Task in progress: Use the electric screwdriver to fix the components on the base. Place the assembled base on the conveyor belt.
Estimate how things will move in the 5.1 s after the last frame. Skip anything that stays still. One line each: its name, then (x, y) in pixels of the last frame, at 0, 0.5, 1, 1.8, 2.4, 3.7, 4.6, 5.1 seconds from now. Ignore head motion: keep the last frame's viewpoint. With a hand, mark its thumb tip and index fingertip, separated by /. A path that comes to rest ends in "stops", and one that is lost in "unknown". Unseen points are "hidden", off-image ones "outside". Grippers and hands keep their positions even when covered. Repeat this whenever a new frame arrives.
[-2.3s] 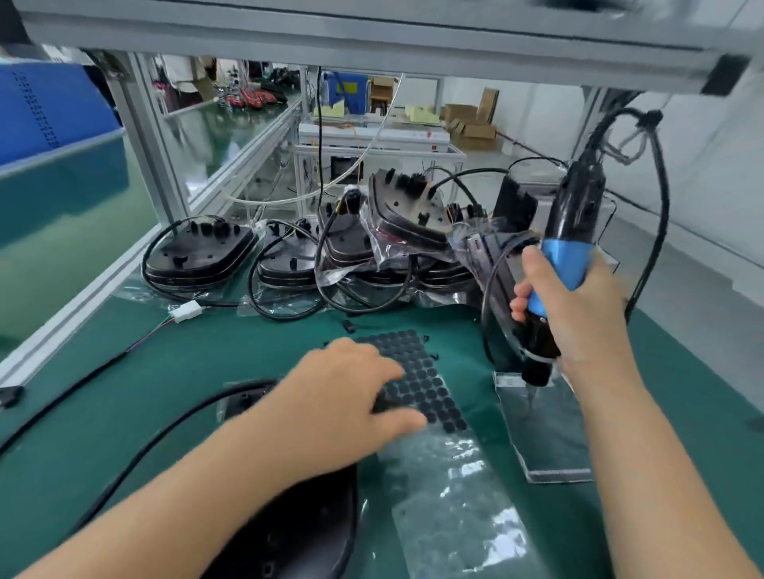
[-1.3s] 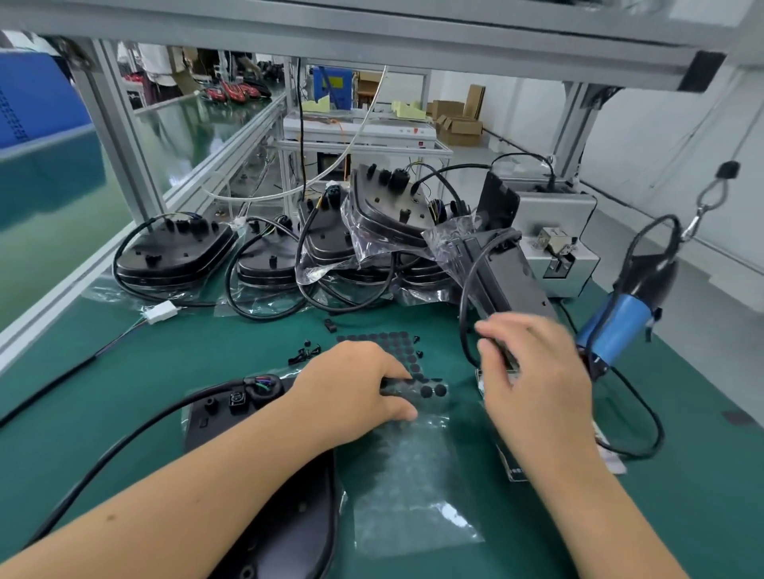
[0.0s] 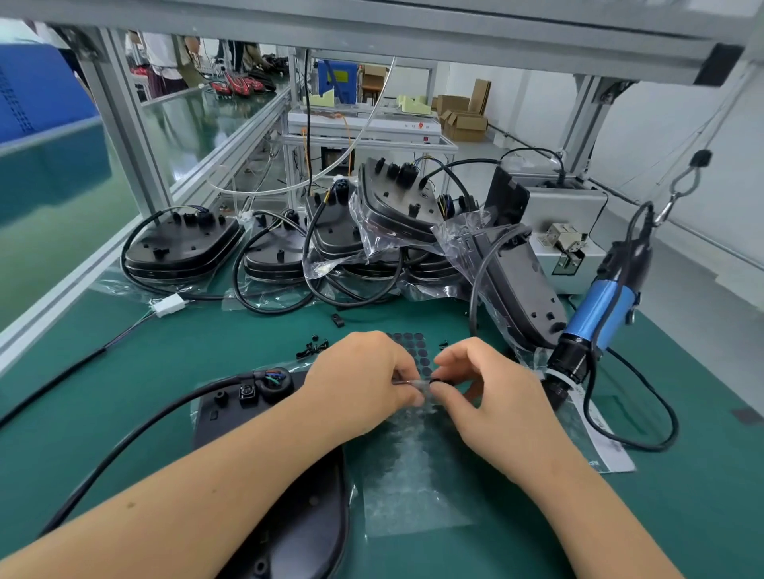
black oval base with cable: (292, 489) (292, 489) (292, 489) (292, 489) (292, 489) (292, 489) (278, 484) (261, 518)
clear sheet of black round pads: (412, 418) (413, 419) (363, 411) stops
black round adhesive pad: (432, 382) (431, 383) (322, 428) (300, 434) (298, 435) (314, 432) hidden hidden
left hand: (430, 391)/(420, 387) (430, 390)/(417, 385) (272, 290)/(281, 282) (266, 336)/(276, 336) (268, 341)/(278, 342) (236, 325)/(242, 339) (129, 372)/(142, 350) (290, 271)/(317, 280)
right hand: (431, 388)/(435, 368) (440, 384)/(443, 385) (321, 421)/(324, 434) (299, 427)/(295, 438) (302, 435)/(296, 441) (311, 419)/(327, 412) (265, 405)/(274, 434) (199, 475)/(222, 498)

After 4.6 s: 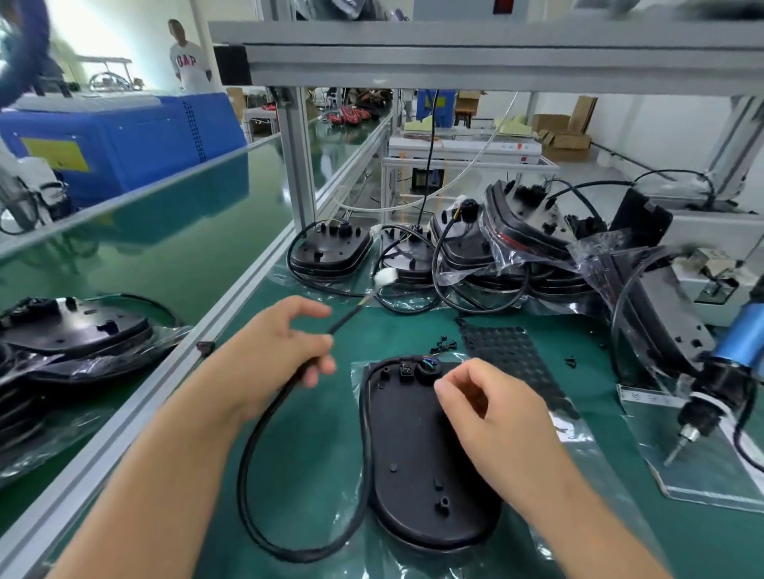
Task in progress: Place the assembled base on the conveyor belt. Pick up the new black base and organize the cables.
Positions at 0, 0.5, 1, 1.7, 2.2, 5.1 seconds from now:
black oval base with cable: (424, 454) (433, 472) (429, 444) (339, 355) (186, 269) hidden
black oval base with cable: (659, 310) (659, 310) (659, 310) (659, 310) hidden (683, 308)
left hand: (324, 341)/(332, 326) (453, 274)/(474, 283) (406, 342)/(396, 339) (330, 346)/(319, 322) (185, 256)/(143, 251) (670, 280)/(631, 293)
right hand: (434, 380)/(441, 404) (454, 401)/(438, 432) (482, 416)/(497, 429) (400, 337)/(395, 345) (305, 304)/(294, 328) unknown

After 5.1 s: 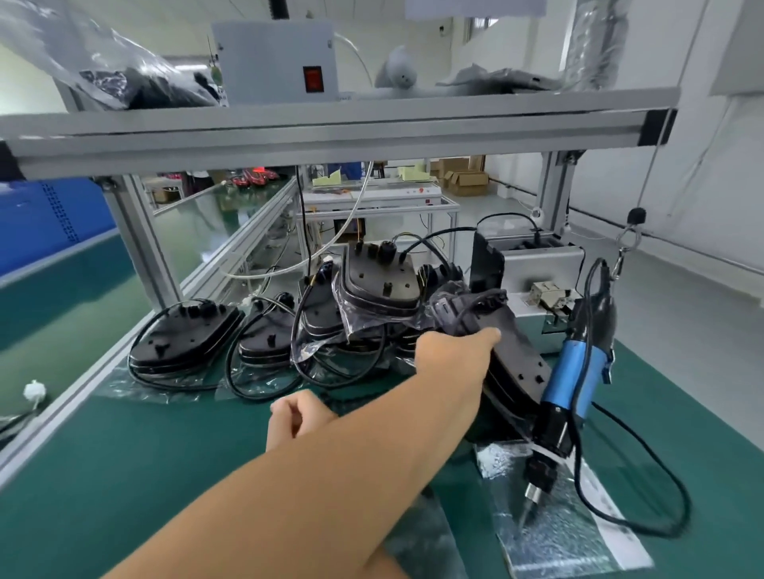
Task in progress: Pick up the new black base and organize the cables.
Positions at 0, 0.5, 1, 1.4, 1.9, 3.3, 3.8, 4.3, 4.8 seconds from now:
black oval base with cable: (507, 356) (373, 197) (124, 402) outside outside outside (310, 550) outside outside
left hand: (500, 326)/(473, 342) (361, 153)/(342, 183) (141, 341)/(184, 364) (254, 522)/(278, 571) (171, 452)/(202, 511) (127, 244)/(159, 247) (160, 300)/(179, 311) (183, 407)/(170, 435) (293, 480)/(311, 434)

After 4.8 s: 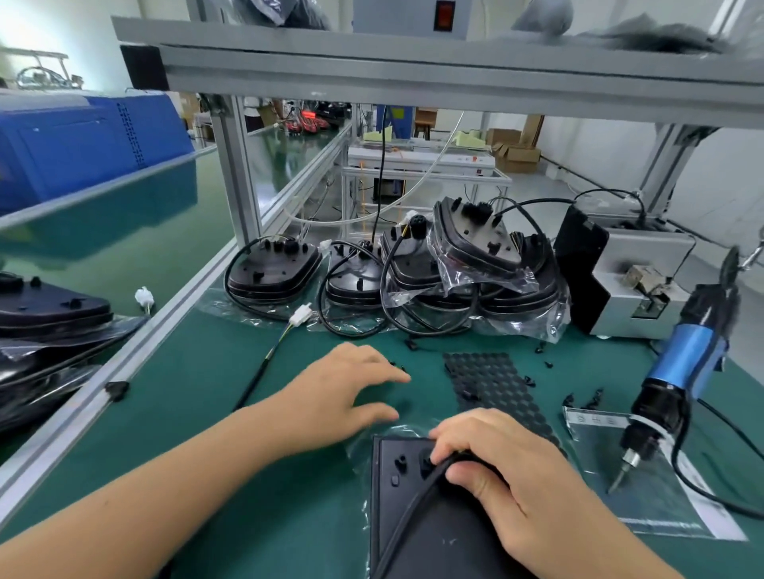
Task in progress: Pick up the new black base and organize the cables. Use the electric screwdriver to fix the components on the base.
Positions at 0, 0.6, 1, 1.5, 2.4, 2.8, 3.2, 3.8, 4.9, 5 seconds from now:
black oval base with cable: (442, 531) (462, 546) (435, 530) stops
small black cable clamp: hidden hidden (386, 374) (402, 413) (403, 418) (403, 417) (402, 421) (414, 430) hidden hidden
left hand: (399, 409)/(412, 372) (446, 443)/(458, 436) (393, 360)/(391, 367) (416, 392)/(406, 408) (417, 399)/(410, 418) (418, 395)/(409, 417) (419, 396)/(409, 414) (412, 423)/(431, 422) (477, 403)/(477, 382) (478, 402)/(480, 383)
right hand: (442, 464)/(430, 454) (469, 480)/(459, 478) (425, 438)/(411, 434) (422, 430)/(420, 428) (421, 427)/(421, 428) (420, 426)/(420, 429) (421, 426)/(422, 430) (423, 422)/(421, 428) (689, 357)/(671, 368) (710, 365)/(689, 378)

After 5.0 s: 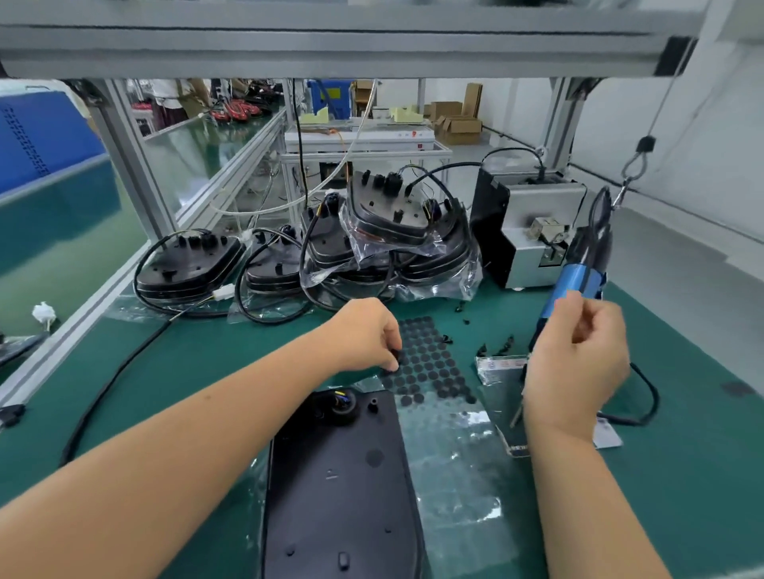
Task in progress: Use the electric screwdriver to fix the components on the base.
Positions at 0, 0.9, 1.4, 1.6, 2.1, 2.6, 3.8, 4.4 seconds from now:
blue and black electric screwdriver: (575, 290) (552, 286) (523, 252) (523, 188) (476, 137) (436, 155) (272, 227) (191, 231)
small black screw: hidden hidden hidden hidden (339, 357) (319, 367) (292, 401) (290, 402)
left hand: (398, 366)/(400, 348) (453, 338)/(455, 337) (438, 311)/(446, 308) (408, 335)/(414, 322) (347, 374)/(347, 347) (326, 383)/(324, 342) (310, 395)/(309, 406) (312, 391)/(301, 411)
right hand: (576, 297)/(561, 312) (532, 291)/(550, 303) (514, 252)/(499, 254) (515, 181)/(486, 187) (447, 143)/(429, 147) (410, 167)/(396, 172) (281, 232)/(294, 221) (225, 258)/(249, 228)

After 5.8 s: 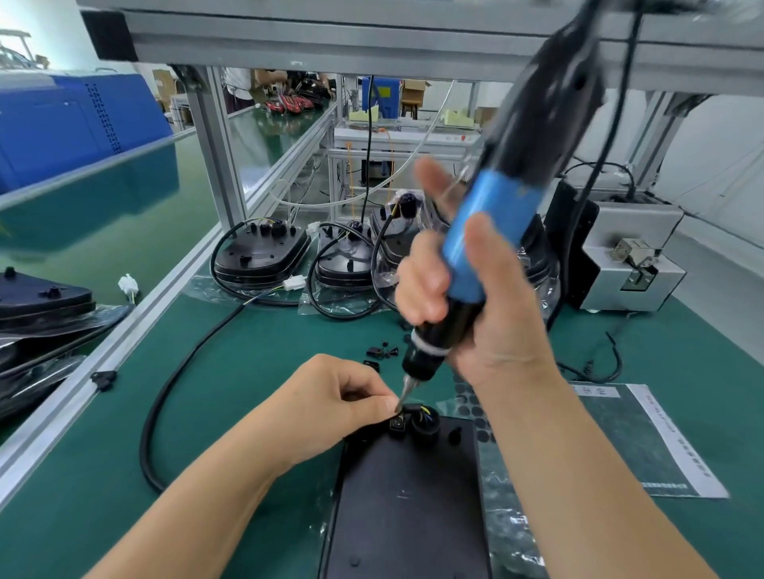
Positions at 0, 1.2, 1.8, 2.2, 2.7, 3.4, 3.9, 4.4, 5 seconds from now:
blue and black electric screwdriver: (491, 229) (671, 305) (684, 313) stops
clear sheet of black round pads: (489, 448) (489, 448) (493, 442) (484, 413) (487, 419) (489, 421) (482, 392) stops
black round adhesive pad: hidden hidden hidden hidden (489, 371) (502, 375) (432, 419) (412, 446) (411, 451)
left hand: (398, 403)/(396, 415) (494, 468)/(471, 378) (484, 410)/(459, 344) (485, 384)/(500, 366) (486, 386)/(491, 382) (488, 383)/(480, 378) (382, 346)/(395, 330) (374, 355)/(389, 350) (374, 355)/(389, 358)
right hand: (461, 211)/(395, 169) (649, 309)/(664, 317) (475, 425)/(470, 367) (490, 376)/(483, 358) (495, 372)/(492, 366) (507, 370)/(509, 375) (426, 421)/(431, 429) (410, 444)/(406, 446) (408, 443)/(405, 451)

